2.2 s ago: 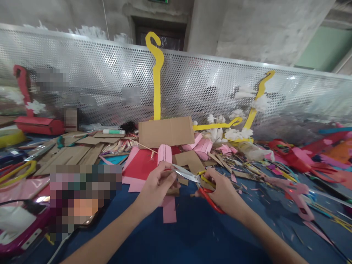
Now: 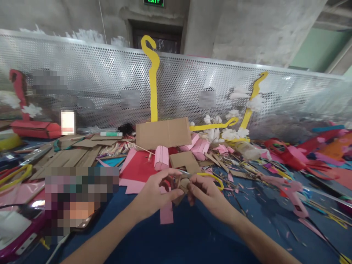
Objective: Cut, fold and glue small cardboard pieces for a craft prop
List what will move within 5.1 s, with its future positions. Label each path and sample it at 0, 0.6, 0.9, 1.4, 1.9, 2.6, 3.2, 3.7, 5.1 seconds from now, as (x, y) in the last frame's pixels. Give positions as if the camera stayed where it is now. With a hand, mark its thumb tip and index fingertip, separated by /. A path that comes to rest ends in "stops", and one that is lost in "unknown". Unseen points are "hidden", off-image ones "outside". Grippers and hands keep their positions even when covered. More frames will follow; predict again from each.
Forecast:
folded brown cardboard tube: (176, 191) (179, 184) (179, 184) (179, 184) (169, 187) (175, 193) (179, 199) (180, 202) (154, 212)
small cardboard end cap: (185, 185) (189, 185) (189, 185) (189, 186) (190, 184) (192, 186) (189, 200) (190, 200) (160, 175)
left hand: (182, 190)/(182, 174) (181, 191)/(183, 178) (182, 192)/(183, 179) (182, 192)/(183, 179) (179, 189)/(174, 171) (181, 200)/(185, 176) (180, 211)/(190, 189) (180, 208)/(189, 209) (174, 173)/(172, 177)
right hand: (189, 183)/(190, 191) (194, 181)/(197, 191) (193, 182)/(196, 193) (194, 182)/(196, 192) (195, 179)/(194, 182) (196, 183)/(195, 180) (194, 193)/(194, 191) (194, 192)/(193, 190) (211, 187)/(205, 182)

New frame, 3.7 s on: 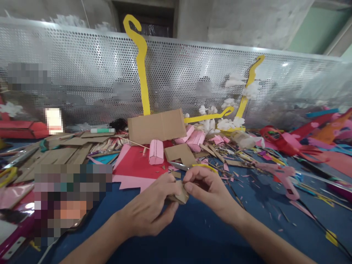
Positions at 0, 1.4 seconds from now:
folded brown cardboard tube: (173, 195) (147, 207)
small cardboard end cap: (183, 193) (152, 170)
left hand: (172, 201)/(181, 202) (167, 167)/(165, 171)
right hand: (186, 185)/(186, 183) (207, 178)/(200, 173)

